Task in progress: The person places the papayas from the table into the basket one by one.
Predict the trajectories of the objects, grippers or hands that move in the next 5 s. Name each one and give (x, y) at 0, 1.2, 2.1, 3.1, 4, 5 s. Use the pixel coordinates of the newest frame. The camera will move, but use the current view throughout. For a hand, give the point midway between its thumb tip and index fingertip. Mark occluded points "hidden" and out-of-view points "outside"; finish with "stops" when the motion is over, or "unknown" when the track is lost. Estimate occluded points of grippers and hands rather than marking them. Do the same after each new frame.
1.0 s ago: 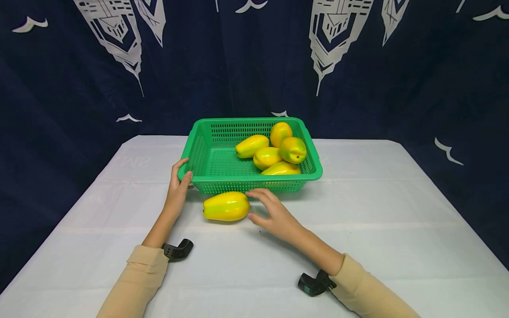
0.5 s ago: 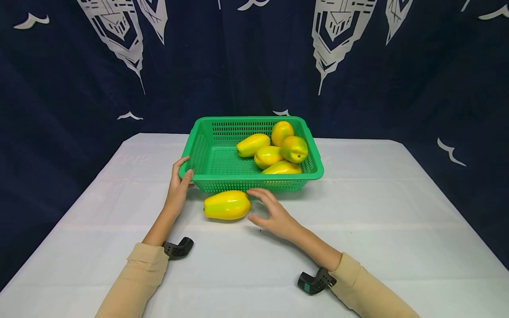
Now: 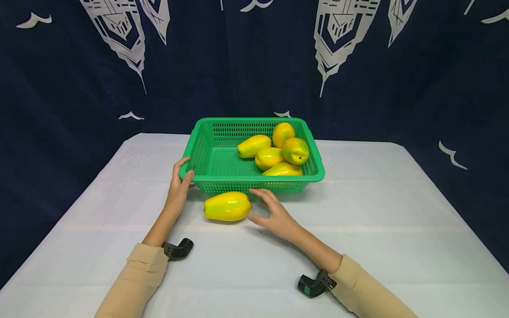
yellow papaya: (228, 207) (225, 207) (225, 208) (224, 206) (230, 193) (248, 166)
right hand: (254, 203) (236, 206) (235, 207) (237, 205) (245, 194) (263, 168)

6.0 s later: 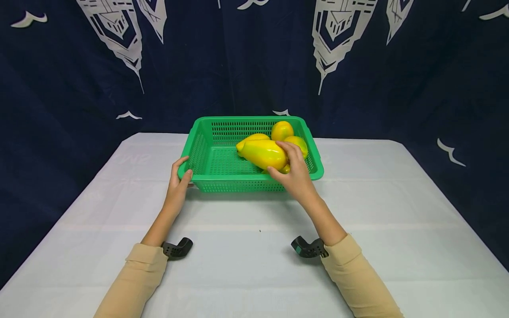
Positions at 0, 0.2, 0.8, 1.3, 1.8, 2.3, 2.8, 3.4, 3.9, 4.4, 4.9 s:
yellow papaya: (264, 155) (265, 156) (265, 159) (264, 162) (248, 165) stops
right hand: (277, 155) (278, 155) (277, 154) (274, 156) (273, 160) (273, 161) (275, 159) (280, 153) (303, 140) (334, 137) (337, 140)

